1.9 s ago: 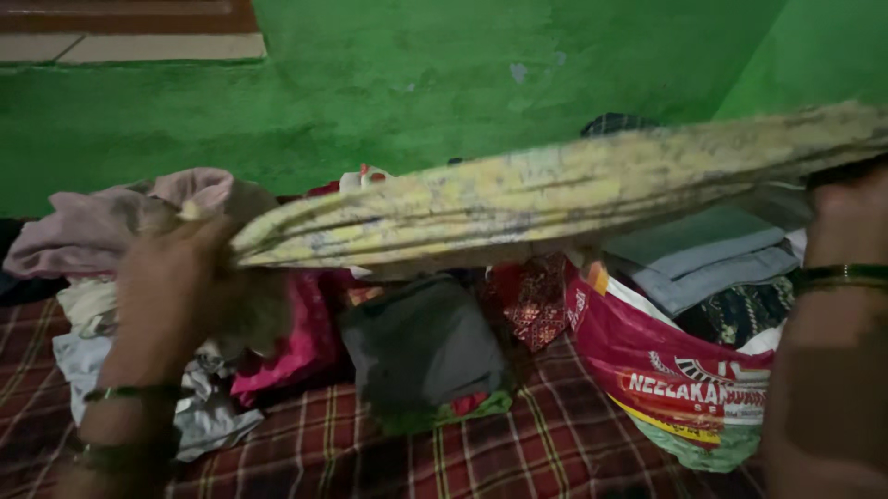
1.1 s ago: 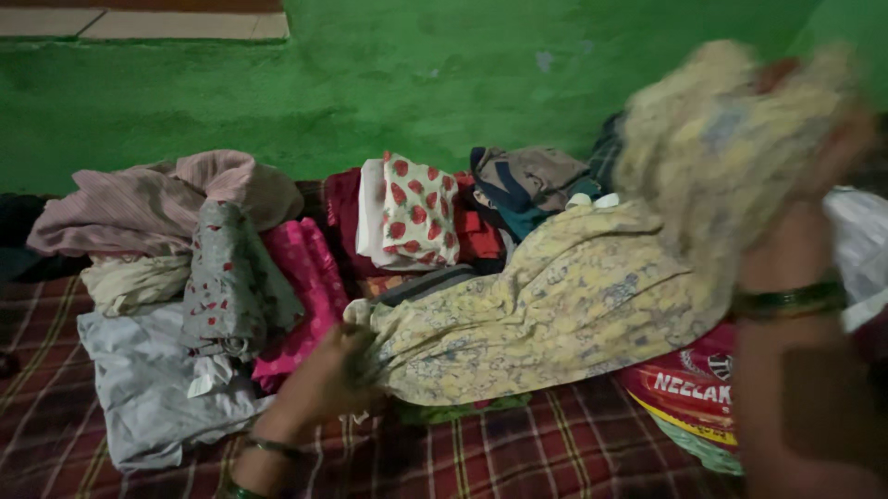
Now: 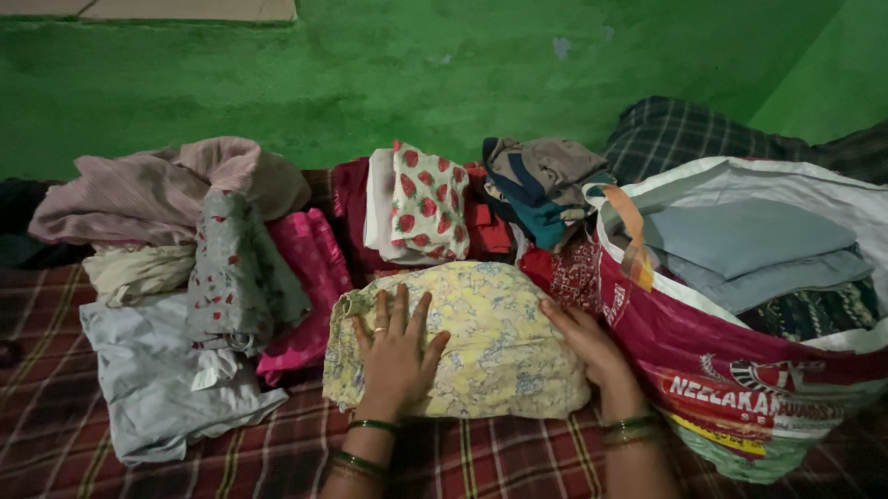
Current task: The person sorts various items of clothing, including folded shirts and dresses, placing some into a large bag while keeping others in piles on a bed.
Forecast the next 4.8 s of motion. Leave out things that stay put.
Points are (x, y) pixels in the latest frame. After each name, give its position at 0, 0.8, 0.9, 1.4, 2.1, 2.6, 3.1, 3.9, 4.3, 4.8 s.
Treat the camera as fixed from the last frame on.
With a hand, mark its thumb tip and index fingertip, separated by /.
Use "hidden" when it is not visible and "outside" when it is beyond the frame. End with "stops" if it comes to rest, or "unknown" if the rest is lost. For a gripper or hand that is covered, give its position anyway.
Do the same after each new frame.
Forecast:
yellow floral garment: (465, 340) (461, 328) (461, 309) (394, 260) (464, 293) (451, 323) (456, 319) (456, 319) (458, 317) (469, 320)
left hand: (446, 334)/(426, 291) (461, 347)/(427, 282) (477, 378)/(430, 280) (362, 306)/(325, 277) (403, 352)/(402, 293) (473, 286)/(461, 244) (470, 297)/(452, 257) (477, 332)/(420, 273) (440, 307)/(391, 275) (422, 308)/(391, 304)
right hand: (547, 305)/(546, 308) (549, 292)/(524, 286) (532, 270)/(502, 269) (446, 229)/(424, 210) (500, 271)/(490, 281) (457, 256)/(456, 224) (467, 275)/(461, 258) (471, 293)/(495, 271) (481, 293)/(484, 286) (501, 302)/(487, 305)

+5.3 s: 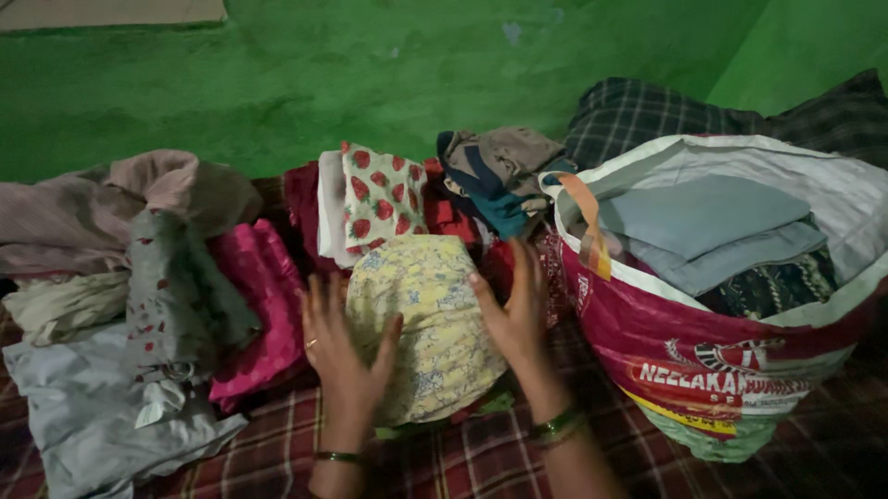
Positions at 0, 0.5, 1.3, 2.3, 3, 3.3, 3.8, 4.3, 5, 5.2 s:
large red and white shopping bag: (715, 312) (715, 312) (725, 293) (744, 320) (744, 318) (744, 318) (744, 318) (744, 318) (720, 308) (708, 306)
folded light blue clothes: (705, 230) (705, 230) (705, 230) (711, 224) (706, 110) (433, 193) (502, 150) stops
dark patterned garment with beige cloth: (770, 286) (770, 286) (770, 286) (770, 286) (770, 286) (770, 286) (770, 286) (770, 286) (743, 237) (719, 238)
left hand: (400, 320)/(329, 278) (431, 337)/(410, 294) (567, 257)/(595, 241) (628, 350)/(625, 311) (416, 281)/(381, 233) (294, 276)/(325, 244) (464, 294)/(425, 251) (497, 284)/(461, 230) (604, 408)/(599, 401) (639, 455)/(605, 423)
right hand: (470, 284)/(510, 243) (428, 311)/(434, 274) (638, 330)/(642, 312) (755, 200)/(800, 221) (711, 180)/(849, 115) (508, 192)/(525, 147) (515, 173)/(563, 168) (498, 187)/(522, 137) (695, 282)/(741, 225) (714, 294)/(732, 240)

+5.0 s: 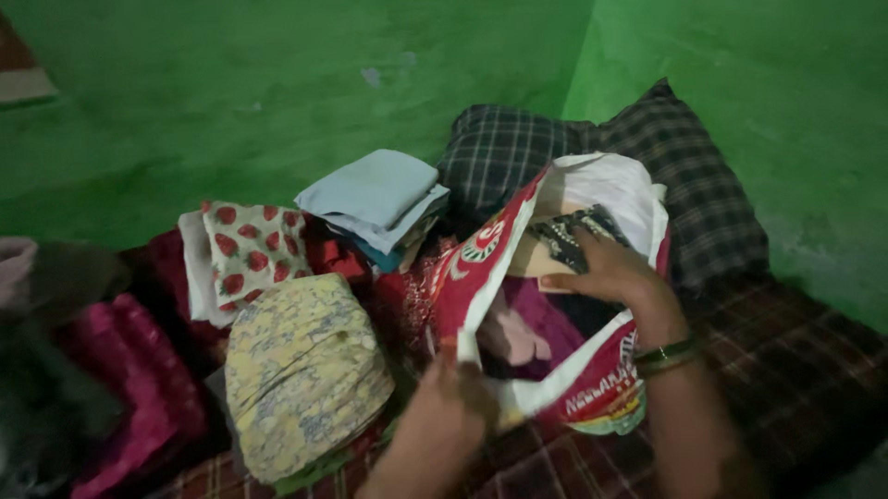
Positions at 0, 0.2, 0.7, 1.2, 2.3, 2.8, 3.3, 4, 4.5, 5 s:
large red and white shopping bag: (555, 305) (543, 306) (561, 301) (534, 309) (519, 324) (518, 310) (515, 293) (505, 306) (508, 311) (507, 293)
dark patterned garment with beige cloth: (576, 238) (557, 242) (575, 238) (586, 230) (521, 219) (474, 268) (501, 288) (501, 288) (471, 300) (476, 312)
left hand: (480, 417)/(476, 411) (508, 454)/(480, 431) (563, 309)/(536, 244) (413, 305)/(406, 309) (453, 269)/(450, 233) (406, 263)/(393, 233) (393, 203)/(395, 192) (382, 290)/(385, 258) (367, 289)/(360, 256) (392, 278)/(363, 237)
right hand: (549, 284)/(579, 227) (564, 291)/(575, 241) (576, 258)/(592, 254) (619, 226)/(625, 230) (550, 190)/(552, 174) (469, 203)/(491, 204) (634, 207)/(642, 207) (615, 233)/(635, 218) (462, 293)/(495, 243) (470, 290)/(484, 268)

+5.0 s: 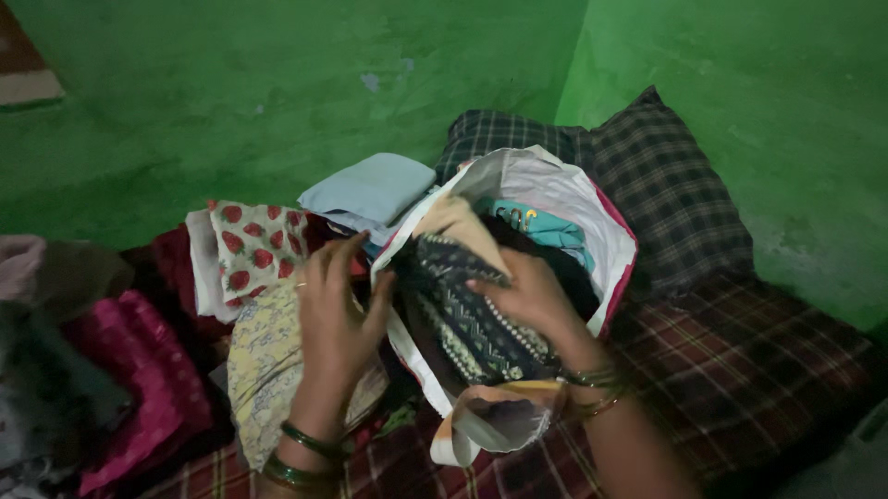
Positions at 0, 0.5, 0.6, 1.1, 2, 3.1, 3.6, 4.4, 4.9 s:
dark patterned garment with beige cloth: (472, 305) (466, 248) (401, 252) (295, 365) (297, 353) (297, 353) hidden hidden hidden
folded black and magenta clothes: (566, 277) (566, 277) (566, 277) (566, 277) (522, 292) (363, 261) (320, 332) (342, 399) (342, 399)
teal, white and pink striped shirt: (544, 230) (544, 230) (544, 230) (544, 230) (515, 220) (539, 224) (430, 200) (301, 213) (286, 312)
left hand: (391, 275)/(362, 236) (423, 253)/(416, 227) (365, 254)/(398, 242) (292, 352)/(228, 322) (506, 294)/(464, 261) (320, 235)/(326, 214) (279, 309)/(219, 285) (299, 270)/(339, 236) (284, 309)/(324, 275)
right hand: (466, 287)/(479, 267) (500, 221)/(495, 195) (445, 223)/(435, 195) (316, 338)/(319, 303) (538, 237)/(544, 217) (573, 173)/(568, 152) (487, 110)/(481, 80) (442, 58)/(430, 51) (343, 265)/(342, 208)

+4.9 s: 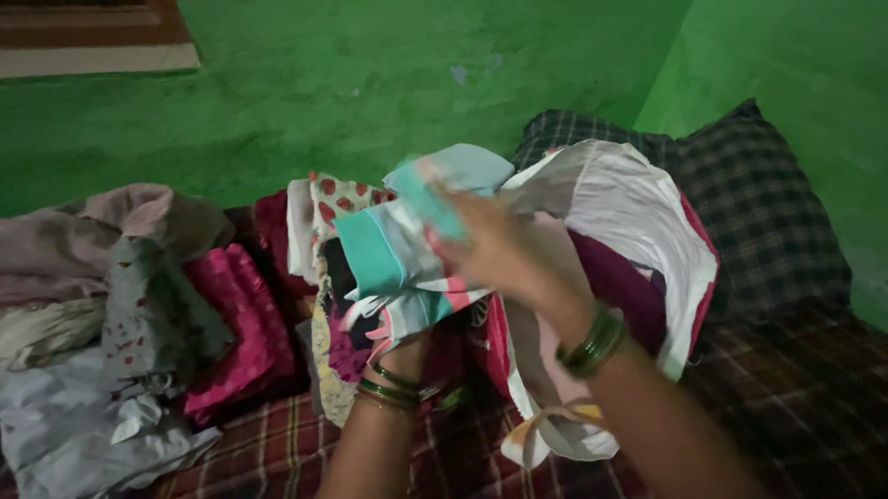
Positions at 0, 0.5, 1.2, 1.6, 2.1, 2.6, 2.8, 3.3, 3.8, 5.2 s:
teal, white and pink striped shirt: (409, 263) (399, 260) (390, 282) (393, 287) (359, 308) (312, 336) stops
folded pale pink garment: (548, 312) (548, 312) (540, 305) (586, 186) (379, 281) (381, 292) (382, 292) (371, 288) stops
plum purple garment: (622, 288) (622, 288) (622, 288) (622, 288) (622, 288) (622, 288) (622, 288) (622, 288) (571, 288) (558, 294)
left hand: (387, 267)/(422, 243) (354, 278)/(385, 257) (348, 279)/(381, 260) (368, 292)/(398, 276) (331, 238)/(276, 223) (407, 241)/(382, 216) (410, 245)/(390, 219) (476, 234)/(452, 187) (582, 376)/(566, 329) (504, 317)/(499, 297)
right hand: (445, 234)/(449, 182) (571, 226)/(583, 206) (522, 293)/(522, 271) (594, 169)/(604, 133) (377, 252)/(398, 223) (412, 255)/(417, 226) (418, 262)/(422, 230) (621, 210)/(604, 196) (581, 285)/(604, 257) (576, 379)/(562, 314)

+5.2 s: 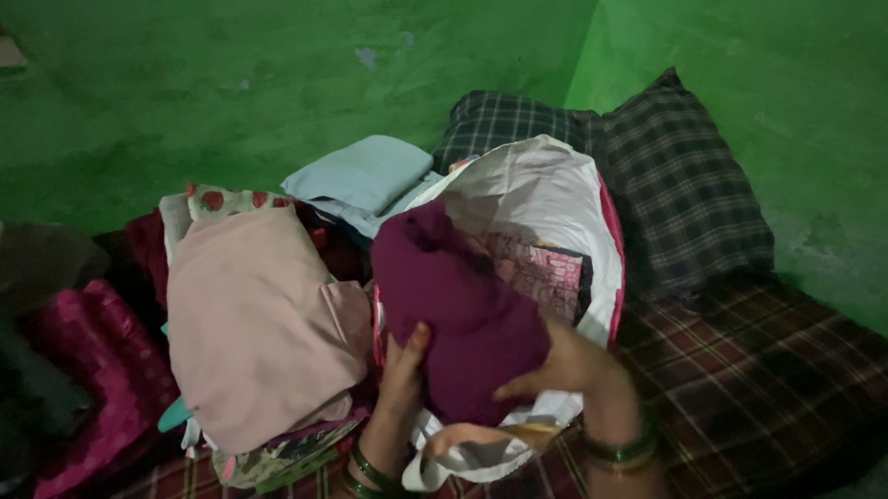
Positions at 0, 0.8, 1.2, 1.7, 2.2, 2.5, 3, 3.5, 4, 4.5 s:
plum purple garment: (458, 312) (445, 305) (288, 283) (150, 359) (136, 357) (135, 344) (197, 331) (297, 347) (523, 273) (579, 291)
left hand: (422, 330)/(420, 305) (408, 336)/(428, 295) (218, 267)/(266, 238) (44, 372)/(86, 331) (86, 394)/(140, 343) (15, 405)/(90, 329) (164, 353)/(126, 311) (318, 399)/(290, 334) (529, 247)/(467, 192) (586, 310)/(545, 218)
right hand: (493, 397)/(478, 322) (480, 318)/(521, 254) (336, 285)/(316, 179) (84, 399)/(14, 368) outside (31, 427)/(52, 356) (202, 300)/(208, 265) (348, 382)/(343, 263) (595, 282)/(596, 255) (655, 284)/(651, 235)

